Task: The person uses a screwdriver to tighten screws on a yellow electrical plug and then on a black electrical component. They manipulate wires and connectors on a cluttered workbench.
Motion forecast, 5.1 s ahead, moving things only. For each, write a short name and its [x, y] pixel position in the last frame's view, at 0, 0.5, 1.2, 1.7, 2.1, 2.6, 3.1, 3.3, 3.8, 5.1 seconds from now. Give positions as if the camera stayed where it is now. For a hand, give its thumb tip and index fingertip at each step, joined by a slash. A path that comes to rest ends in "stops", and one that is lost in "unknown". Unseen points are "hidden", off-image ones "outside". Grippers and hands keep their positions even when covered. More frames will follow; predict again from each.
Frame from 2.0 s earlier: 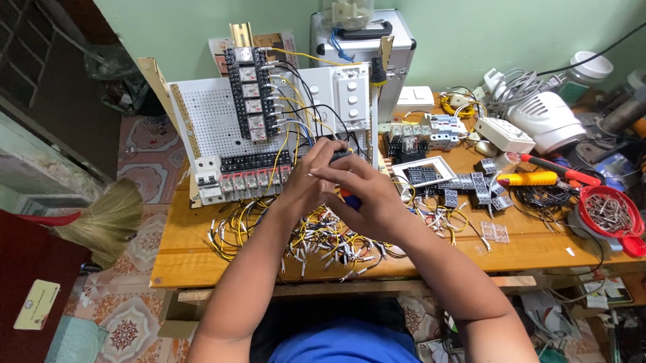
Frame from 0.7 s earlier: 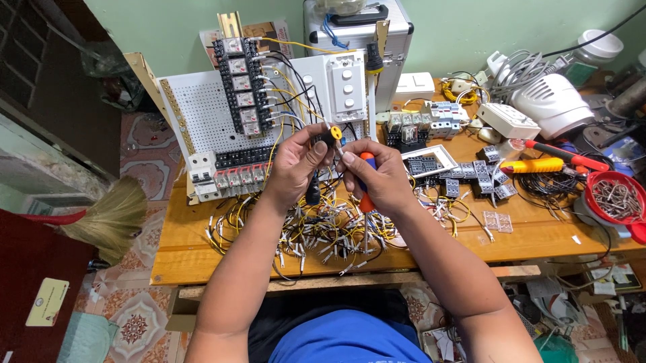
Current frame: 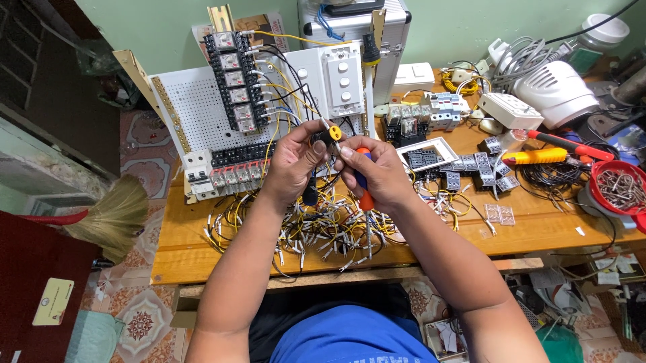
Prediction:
orange and blue screwdriver: [365, 196] [370, 187] [372, 188] [374, 189] [376, 190] [413, 162] [380, 141] [368, 141] [360, 143] [369, 137]
black indicator lamp with yellow end: [332, 135] [329, 140] [329, 148] [326, 153] [324, 151] [322, 151] [325, 151] [324, 153] [319, 148] [320, 147]
left hand: [326, 143]/[333, 124] [333, 153]/[337, 134] [343, 157]/[341, 141] [340, 157]/[338, 147] [340, 153]/[338, 146] [335, 152]/[333, 144] [337, 159]/[336, 143] [337, 160]/[336, 146] [332, 152]/[328, 143] [331, 153]/[329, 140]
right hand: [343, 152]/[339, 151] [349, 145]/[349, 142] [347, 149]/[348, 143] [346, 155]/[346, 143] [345, 153]/[343, 144] [428, 109]/[415, 104] [443, 98]/[437, 96] [425, 104]/[416, 103] [372, 140]/[366, 119] [383, 150]/[381, 116]

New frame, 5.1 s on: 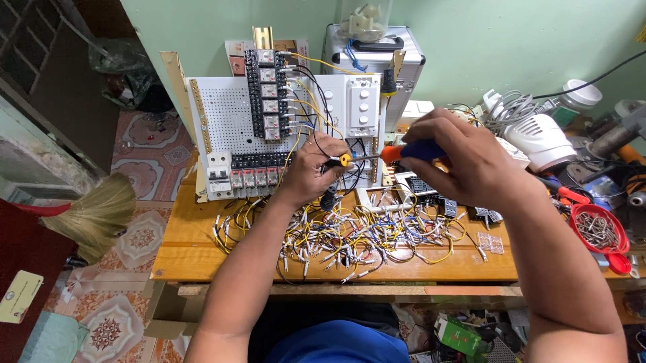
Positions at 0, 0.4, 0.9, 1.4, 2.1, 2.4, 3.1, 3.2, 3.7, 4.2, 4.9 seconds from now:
orange and blue screwdriver: [398, 153] [396, 155] [397, 156] [399, 155] hidden hidden hidden hidden [416, 159] [399, 133] [387, 143]
black indicator lamp with yellow end: [342, 160] [341, 160] [343, 161] [343, 163] [336, 154] [337, 153] [335, 152] [335, 151] [327, 145] stops
black jumper wire with white ferrules: hidden hidden hidden hidden hidden hidden [392, 220] [392, 209] [373, 151] [359, 129] [353, 138]
left hand: [353, 167]/[351, 155] [352, 168]/[350, 154] [354, 169]/[351, 155] [354, 169]/[351, 158] [348, 156]/[343, 145] [349, 156]/[345, 148] [345, 153]/[343, 150] [345, 153]/[343, 149] [340, 151]/[339, 149] stops
right hand: [409, 165]/[411, 136] [401, 165]/[406, 133] [404, 164]/[406, 140] [390, 164]/[400, 145] [371, 243]/[368, 234] [370, 241]/[373, 241] [384, 222]/[386, 218] [393, 208]/[392, 204] [396, 154]/[388, 147] [377, 127]/[373, 128] [363, 143]/[357, 130]

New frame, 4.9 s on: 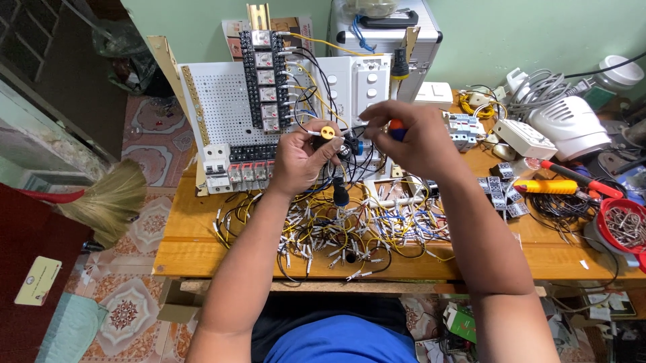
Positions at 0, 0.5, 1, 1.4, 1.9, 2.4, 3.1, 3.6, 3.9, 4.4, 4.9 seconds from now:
orange and blue screwdriver: [397, 132] [386, 142] [369, 152] [367, 155] [366, 155] [368, 156] [370, 155] [437, 145] [423, 148] [401, 146] [403, 145]
black indicator lamp with yellow end: [326, 134] [327, 138] [324, 136] [325, 136] [327, 138] [333, 141] [327, 139] [342, 151] stops
black jumper wire with white ferrules: [359, 127] [350, 143] [341, 140] [340, 142] [343, 143] [346, 147] [342, 145] [365, 161] [366, 162] [361, 161] [361, 160]
left hand: [342, 142]/[340, 138] [344, 144]/[343, 142] [338, 142]/[336, 138] [338, 145]/[337, 135] [343, 146]/[341, 137] [348, 151]/[346, 139] [344, 147]/[341, 140] [356, 155]/[355, 151] [358, 161]/[359, 152] [351, 157]/[353, 146] [352, 158]/[353, 146]
right hand: [370, 133]/[364, 118] [357, 138]/[359, 133] [349, 142]/[351, 140] [348, 143]/[351, 142] [350, 144]/[354, 143] [352, 149]/[356, 147] [350, 144]/[351, 143] [454, 130]/[454, 131] [452, 141]/[462, 141] [407, 138]/[407, 135] [404, 142]/[410, 133]

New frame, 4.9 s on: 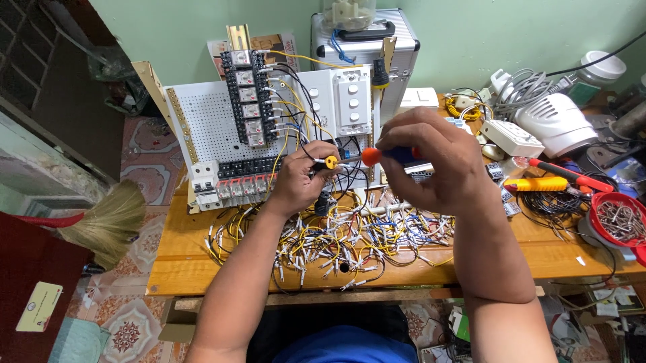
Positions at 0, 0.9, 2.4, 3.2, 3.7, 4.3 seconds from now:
orange and blue screwdriver: [382, 156] [381, 154] [356, 151] stops
black indicator lamp with yellow end: [329, 162] [328, 162] [305, 144] [311, 144] stops
black jumper wire with white ferrules: [349, 171] [350, 170] [323, 148] stops
left hand: [340, 170]/[340, 157] [340, 168]/[338, 155] [320, 145]/[318, 145] [306, 142]/[321, 142] [305, 141]/[321, 143] [312, 145]/[322, 142]
right hand: [383, 154]/[387, 145] [367, 155]/[388, 134] [331, 151]/[327, 143] [331, 149]/[332, 145] [331, 148]/[334, 149] [330, 151]/[332, 150]

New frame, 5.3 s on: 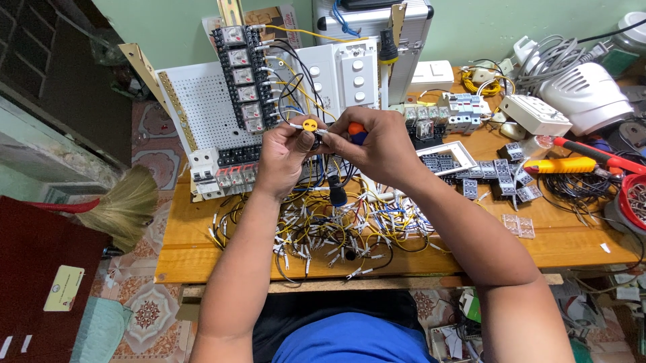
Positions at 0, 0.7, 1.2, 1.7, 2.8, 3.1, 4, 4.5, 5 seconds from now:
left hand: [311, 129]/[321, 125] [313, 130]/[322, 125] [312, 133]/[320, 125] [317, 138]/[325, 128] [316, 141]/[321, 126] [316, 143]/[322, 128] [321, 137]/[318, 125] stops

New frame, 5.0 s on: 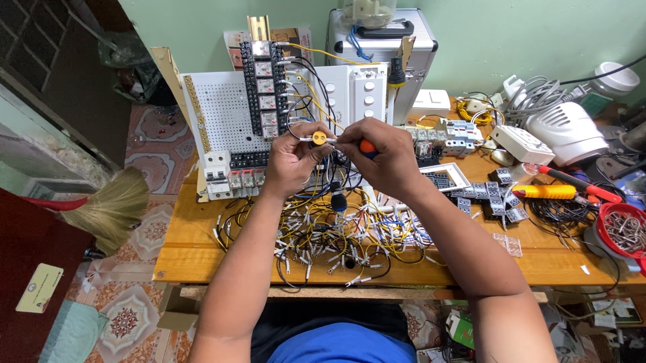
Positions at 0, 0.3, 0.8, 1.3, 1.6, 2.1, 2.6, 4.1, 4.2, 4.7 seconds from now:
orange and blue screwdriver: [368, 150] [365, 154] [367, 150] [419, 139] [401, 146] [386, 158] stops
black indicator lamp with yellow end: [319, 138] [319, 141] [320, 145] [330, 154] [332, 156] [333, 156] [335, 158] stops
black jumper wire with white ferrules: [334, 142] [334, 145] [336, 148] [352, 161] [354, 163] [354, 166] stops
left hand: [333, 146]/[331, 134] [332, 149]/[331, 140] [334, 150]/[332, 142] [342, 155]/[341, 149] [342, 158]/[343, 150] [341, 160]/[342, 149] [344, 160]/[346, 149] [348, 163]/[347, 145] stops
right hand: [343, 144]/[342, 141] [342, 146]/[341, 145] [343, 148]/[338, 142] [399, 145]/[417, 123] [398, 147]/[425, 138] [385, 167]/[389, 163] [383, 164]/[393, 143] [385, 160]/[402, 134] [386, 162]/[396, 132] [391, 166]/[396, 135]

